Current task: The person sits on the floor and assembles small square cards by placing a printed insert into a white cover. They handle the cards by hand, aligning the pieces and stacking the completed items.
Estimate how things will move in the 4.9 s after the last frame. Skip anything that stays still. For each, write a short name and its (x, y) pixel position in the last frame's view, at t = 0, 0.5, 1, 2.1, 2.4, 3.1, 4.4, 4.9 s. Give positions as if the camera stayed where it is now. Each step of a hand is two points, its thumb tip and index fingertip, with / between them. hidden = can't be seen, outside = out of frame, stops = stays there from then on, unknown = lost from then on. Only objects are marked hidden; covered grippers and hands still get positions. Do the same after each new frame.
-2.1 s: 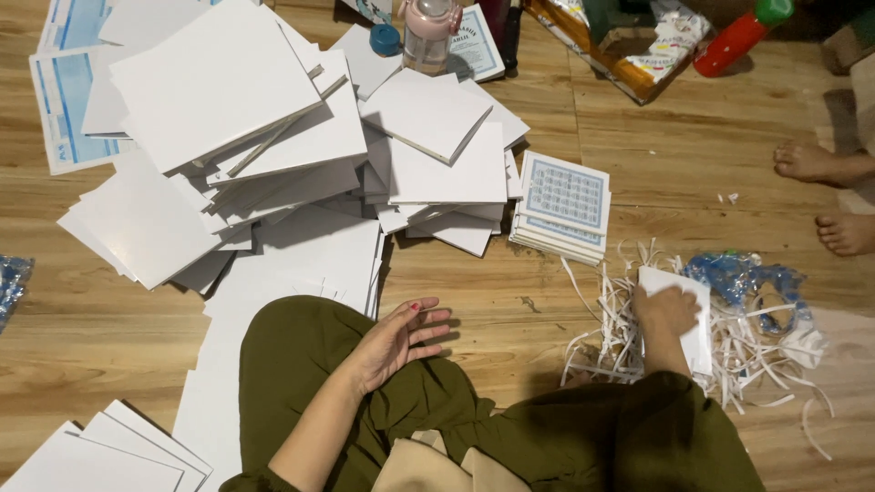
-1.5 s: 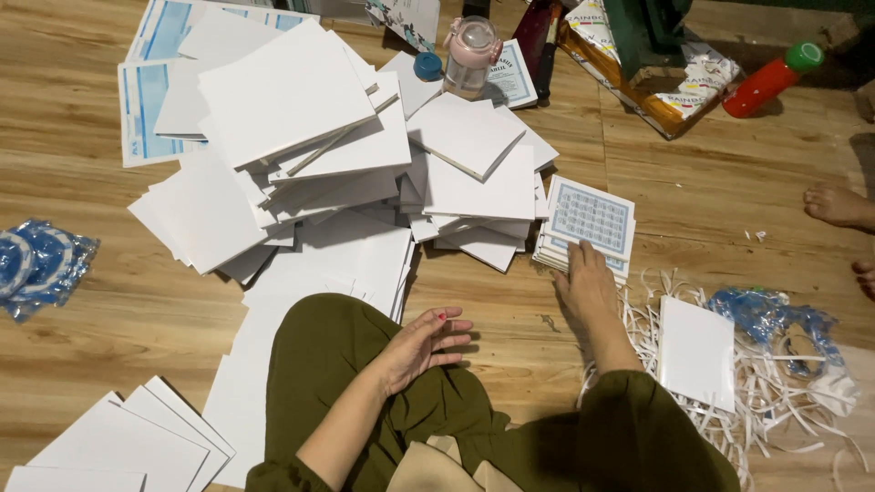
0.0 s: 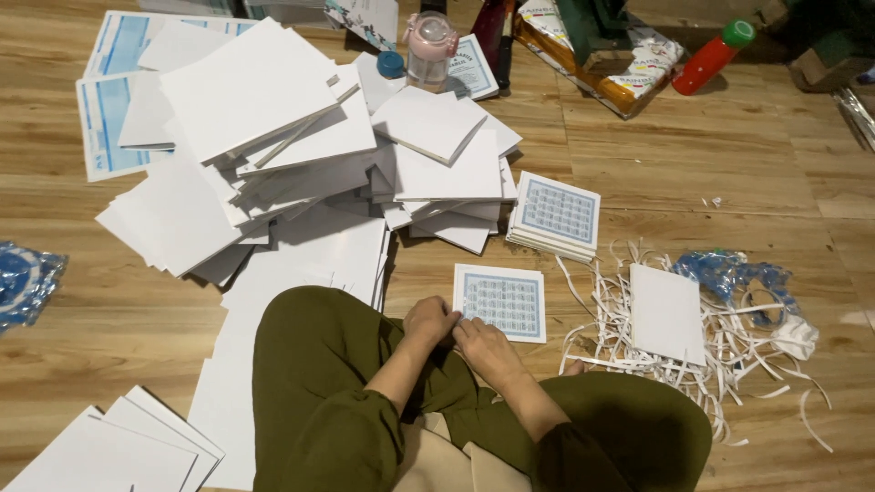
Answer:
white folded cover: hidden hidden hidden (339, 254) (339, 254) (338, 265) (502, 292) (500, 298)
left hand: (456, 316)/(447, 319) (449, 321)/(442, 324) (449, 324)/(445, 324) (456, 324)/(442, 325) (452, 286)/(441, 288) (383, 268)/(339, 239) (459, 297)/(455, 296) (453, 310)/(449, 302)
right hand: (458, 343)/(461, 337) (464, 331)/(464, 329) (468, 332)/(464, 327) (613, 316)/(622, 303) (527, 348)/(528, 303) (516, 351)/(525, 307) (548, 307)/(552, 305) (544, 317)/(549, 314)

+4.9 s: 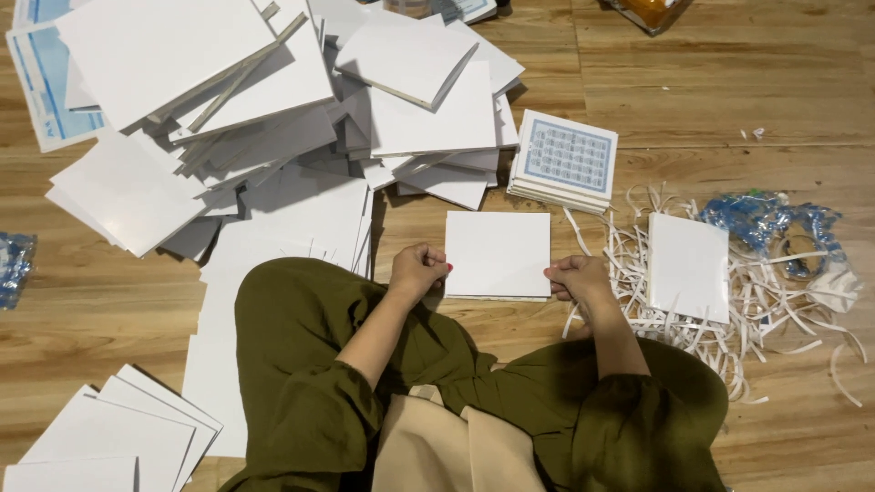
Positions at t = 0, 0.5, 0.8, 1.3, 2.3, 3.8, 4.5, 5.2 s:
left hand: (446, 269)/(442, 261) (448, 271)/(445, 264) (447, 270)/(446, 263) (449, 276)/(445, 264) (449, 278)/(447, 266) (447, 279)/(444, 266) (465, 293)/(471, 279) (490, 296)/(472, 270)
right hand: (548, 273)/(554, 269) (547, 277)/(553, 275) (546, 282)/(551, 275) (544, 288)/(550, 275) (543, 288)/(549, 276) (541, 289)/(546, 278) (538, 285)/(536, 282) (506, 298)/(519, 288)

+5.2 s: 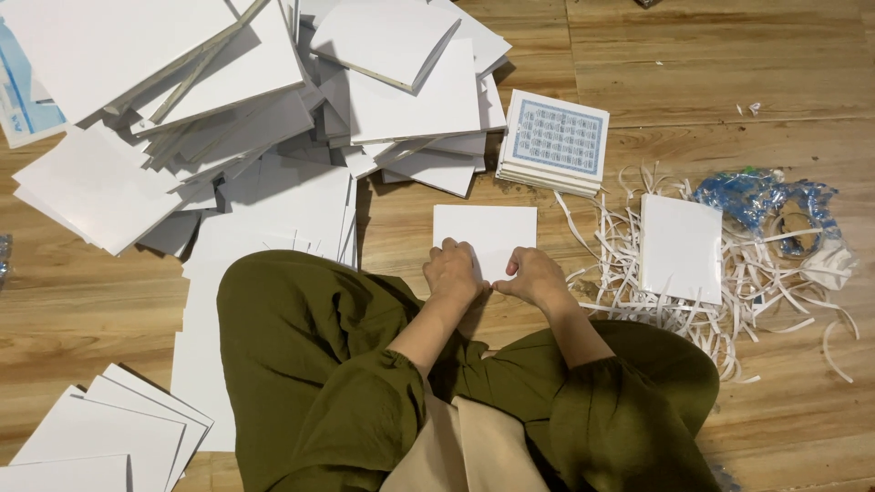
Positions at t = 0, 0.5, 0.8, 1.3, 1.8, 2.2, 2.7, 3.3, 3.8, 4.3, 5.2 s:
white folded cover: (484, 243) (488, 244) (487, 243) (491, 239) (527, 118) (413, 82) stops
blue-bordered printed insert: (556, 137) (556, 137) (556, 137) (556, 137) (556, 137) (556, 137) (556, 137) (551, 140) (479, 263) (474, 253) (467, 258)
left hand: (482, 286)/(463, 260) (452, 290)/(432, 275) (433, 286)/(432, 281) (445, 269)/(438, 255) (468, 184)/(430, 134) (396, 167)/(353, 134) (440, 293)/(439, 240) (449, 280)/(441, 221) (432, 253)/(424, 237) (426, 265)/(420, 262) (430, 272)/(421, 265)
right hand: (498, 287)/(511, 277) (536, 290)/(548, 287) (546, 287)/(544, 287) (533, 271)/(543, 264) (633, 216)/(625, 214) (588, 223)/(588, 219) (517, 232)/(525, 198) (538, 171)/(537, 167) (475, 293)/(468, 287) (469, 286)/(468, 277) (446, 288)/(450, 284)

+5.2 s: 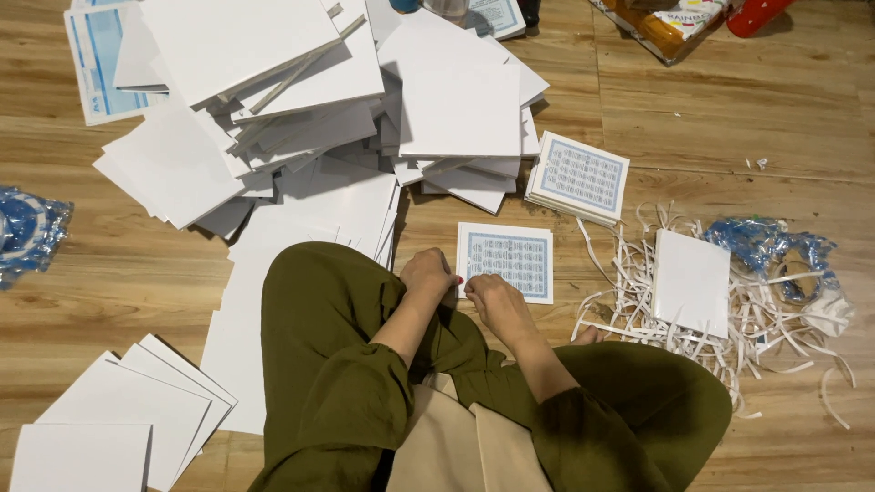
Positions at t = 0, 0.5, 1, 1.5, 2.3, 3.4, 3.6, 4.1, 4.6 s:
blue-bordered printed insert: (505, 262) (502, 263) (502, 262) (500, 262) (486, 266) (486, 266) (486, 266) hidden hidden
white folded cover: hidden (339, 203) (339, 203) (339, 203) (340, 211) (555, 262) (555, 254) (509, 261) (504, 256)
left hand: (453, 281)/(445, 274) (453, 281)/(444, 273) (446, 280)/(442, 273) (456, 284)/(441, 272) (389, 206)/(351, 188) (529, 311)/(529, 306) (543, 322)/(545, 281) (470, 289)/(462, 263) (460, 279)/(452, 276)
right hand: (469, 296)/(473, 293) (466, 303)/(467, 298) (465, 291)/(468, 288) (593, 302)/(601, 289) (561, 294)/(564, 285) (588, 286)/(544, 288) (555, 307)/(546, 307) (556, 281)/(553, 279) (549, 280)/(556, 279)

